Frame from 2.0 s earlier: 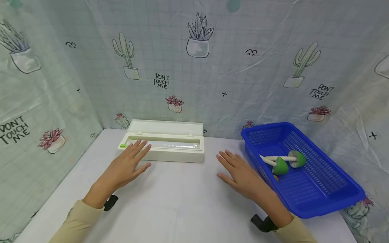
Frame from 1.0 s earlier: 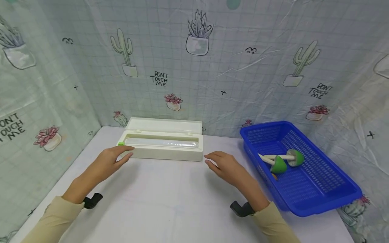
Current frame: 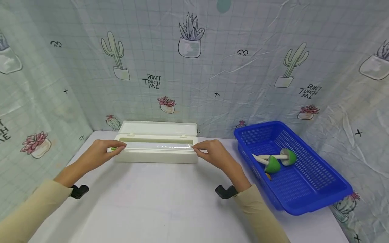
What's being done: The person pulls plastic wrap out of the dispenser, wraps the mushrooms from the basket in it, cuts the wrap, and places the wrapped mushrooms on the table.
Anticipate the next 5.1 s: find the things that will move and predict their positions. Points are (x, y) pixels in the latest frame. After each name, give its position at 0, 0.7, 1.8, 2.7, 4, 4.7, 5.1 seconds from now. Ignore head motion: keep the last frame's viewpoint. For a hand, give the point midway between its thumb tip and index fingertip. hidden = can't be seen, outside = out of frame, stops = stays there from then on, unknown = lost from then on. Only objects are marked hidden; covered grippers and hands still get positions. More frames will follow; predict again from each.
left hand: (122, 149) (121, 141) (130, 143) (129, 145) (124, 139) (125, 139) (123, 136)
right hand: (192, 150) (183, 141) (181, 143) (185, 146) (185, 140) (184, 139) (181, 134)

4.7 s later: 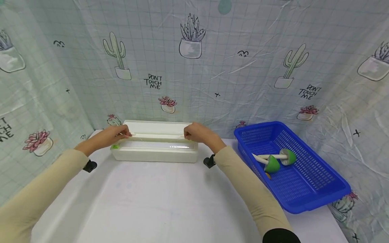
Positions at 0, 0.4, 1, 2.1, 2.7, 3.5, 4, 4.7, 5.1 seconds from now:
clear plastic wrap sheet: (158, 142) (156, 141) (155, 138) (156, 135) (154, 135) (154, 134) stops
left hand: (126, 138) (124, 135) (125, 131) (121, 126) (117, 123) (114, 121) (111, 119) (108, 116) (106, 115)
right hand: (185, 138) (181, 134) (180, 133) (185, 125) (185, 122) (185, 119) (184, 118) (184, 115) (184, 114)

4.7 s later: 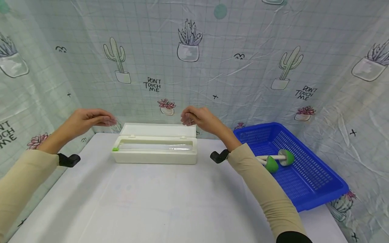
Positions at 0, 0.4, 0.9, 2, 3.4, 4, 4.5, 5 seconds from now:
clear plastic wrap sheet: (151, 134) (151, 133) (151, 133) (149, 130) (145, 133) (142, 149) (145, 173) (151, 185)
left hand: (108, 118) (106, 118) (104, 116) (99, 111) (89, 117) (86, 143) (106, 176) (117, 202)
right hand: (182, 117) (182, 116) (182, 114) (180, 109) (177, 117) (177, 151) (178, 197) (180, 218)

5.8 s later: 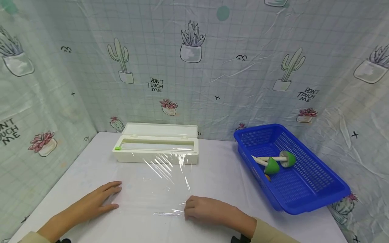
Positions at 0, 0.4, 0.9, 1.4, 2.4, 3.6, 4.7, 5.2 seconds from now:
yellow mushroom: (267, 178) (267, 178) (267, 178) (267, 178) (267, 178) (267, 178) (273, 175) (277, 177)
green-capped mushroom with white stem: (269, 165) (269, 165) (269, 165) (269, 165) (269, 165) (263, 157) (269, 153) (269, 153)
right hand: (187, 219) (202, 215) (231, 179) (250, 157) (266, 147) (261, 174) (271, 176) unknown

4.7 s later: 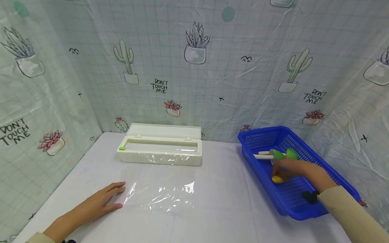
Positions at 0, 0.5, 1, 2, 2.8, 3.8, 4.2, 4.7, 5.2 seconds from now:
yellow mushroom: (278, 178) (282, 181) (286, 183) (286, 164) (279, 157) (253, 161) (245, 166) (237, 169) (230, 170)

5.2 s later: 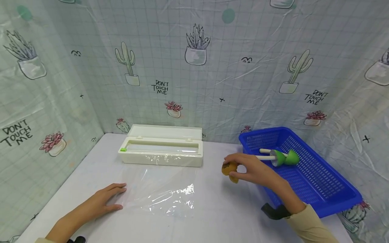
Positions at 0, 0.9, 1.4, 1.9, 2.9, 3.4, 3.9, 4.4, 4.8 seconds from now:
yellow mushroom: (230, 171) (215, 172) (196, 177) (172, 188) (156, 196) (156, 197) (154, 199) (157, 194) (159, 192)
right hand: (225, 170) (209, 171) (189, 176) (164, 186) (147, 194) (147, 195) (145, 198) (150, 190) (176, 204)

